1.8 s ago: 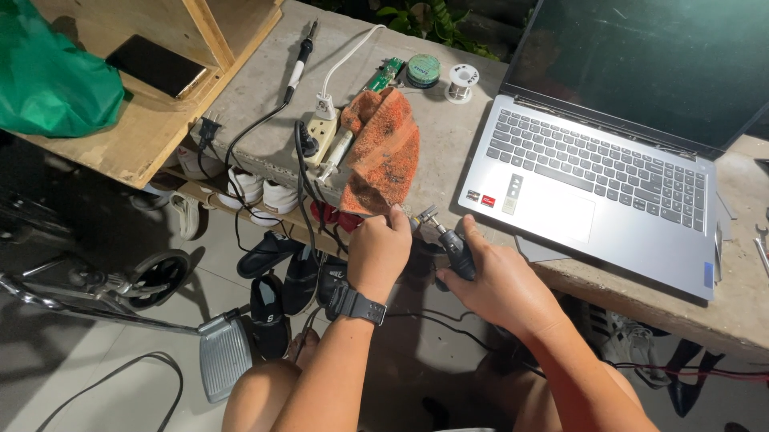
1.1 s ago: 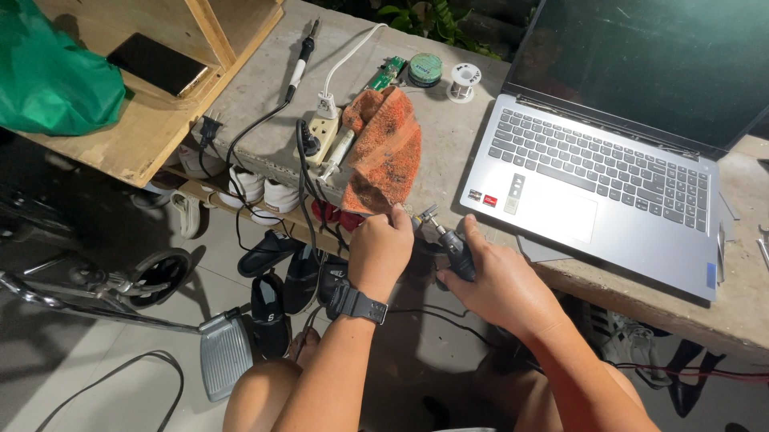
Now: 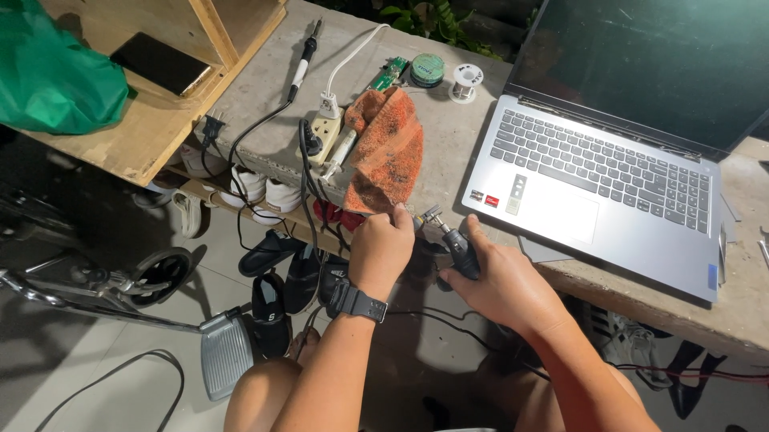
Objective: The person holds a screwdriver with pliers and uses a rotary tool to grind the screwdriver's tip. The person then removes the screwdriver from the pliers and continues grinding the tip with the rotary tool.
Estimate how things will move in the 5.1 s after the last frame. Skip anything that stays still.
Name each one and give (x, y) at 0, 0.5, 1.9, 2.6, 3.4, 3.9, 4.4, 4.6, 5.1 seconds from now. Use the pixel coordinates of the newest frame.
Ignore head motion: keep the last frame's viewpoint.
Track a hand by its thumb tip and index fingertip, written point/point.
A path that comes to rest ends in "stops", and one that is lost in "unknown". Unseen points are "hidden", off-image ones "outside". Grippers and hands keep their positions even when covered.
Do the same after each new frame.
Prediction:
black rotary tool: (461, 254) (461, 255) (457, 293) (470, 294) (478, 276) (479, 281) (474, 278) (475, 278) (482, 284)
yellow and black pliers: (411, 222) (411, 223) (400, 266) (413, 270) (422, 251) (426, 250) (421, 250) (422, 243) (427, 245)
left hand: (401, 209)/(400, 233) (401, 208)/(398, 233) (365, 255)/(423, 251) (383, 260)/(438, 253) (432, 269)/(414, 253) (434, 374)/(423, 379) (441, 337)/(440, 327) (448, 309)/(466, 286) (460, 297)/(481, 272)
right hand: (451, 276)/(472, 220) (449, 276)/(471, 221) (422, 307)/(438, 278) (428, 310)/(448, 277) (437, 286)/(457, 259) (443, 278)/(461, 268) (435, 277)/(453, 261) (447, 272)/(459, 270) (449, 277)/(457, 280)

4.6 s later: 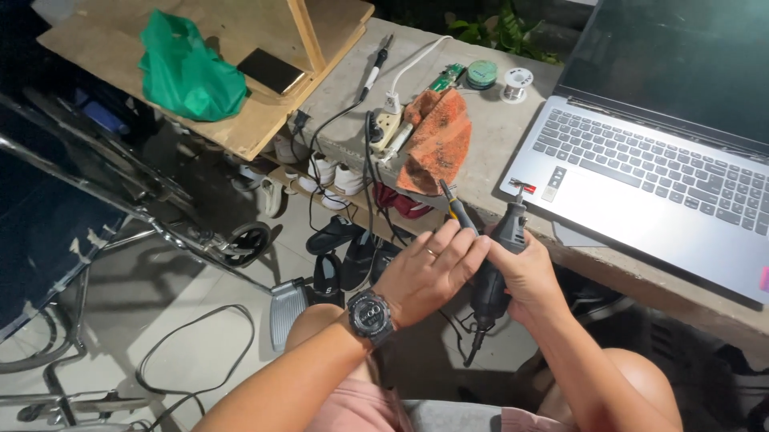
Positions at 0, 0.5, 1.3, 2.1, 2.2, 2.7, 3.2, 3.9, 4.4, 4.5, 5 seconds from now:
black rotary tool: (502, 246) (505, 247) (507, 233) (511, 228) (510, 226) (504, 227) (504, 222) (499, 222) stops
yellow and black pliers: (458, 212) (458, 208) (439, 176) (463, 165) (462, 163) (470, 162) hidden hidden hidden hidden hidden
left hand: (469, 259)/(486, 240) (481, 251)/(499, 229) (441, 182)/(440, 148) (459, 140)/(474, 163) (456, 137)/(471, 159) (469, 130)/(481, 157) (474, 129)/(477, 160) (478, 131)/(484, 161) stops
right hand: (476, 238)/(490, 240) (475, 237)/(484, 244) (487, 232)/(496, 225) (497, 235)/(511, 206) (494, 237)/(508, 199) (490, 240)/(500, 201) stops

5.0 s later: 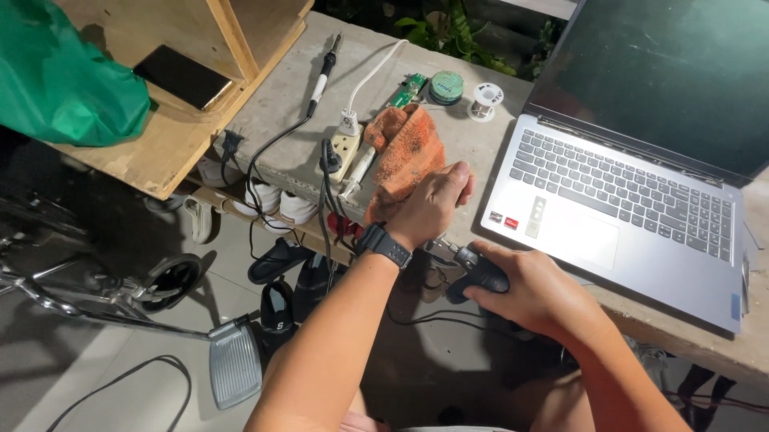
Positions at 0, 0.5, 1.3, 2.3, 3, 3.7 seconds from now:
right hand: (475, 290)/(475, 242) (477, 292)/(478, 245) (477, 293)/(477, 250) (477, 294)/(477, 250) (476, 294)/(476, 249) (474, 293)/(473, 264)

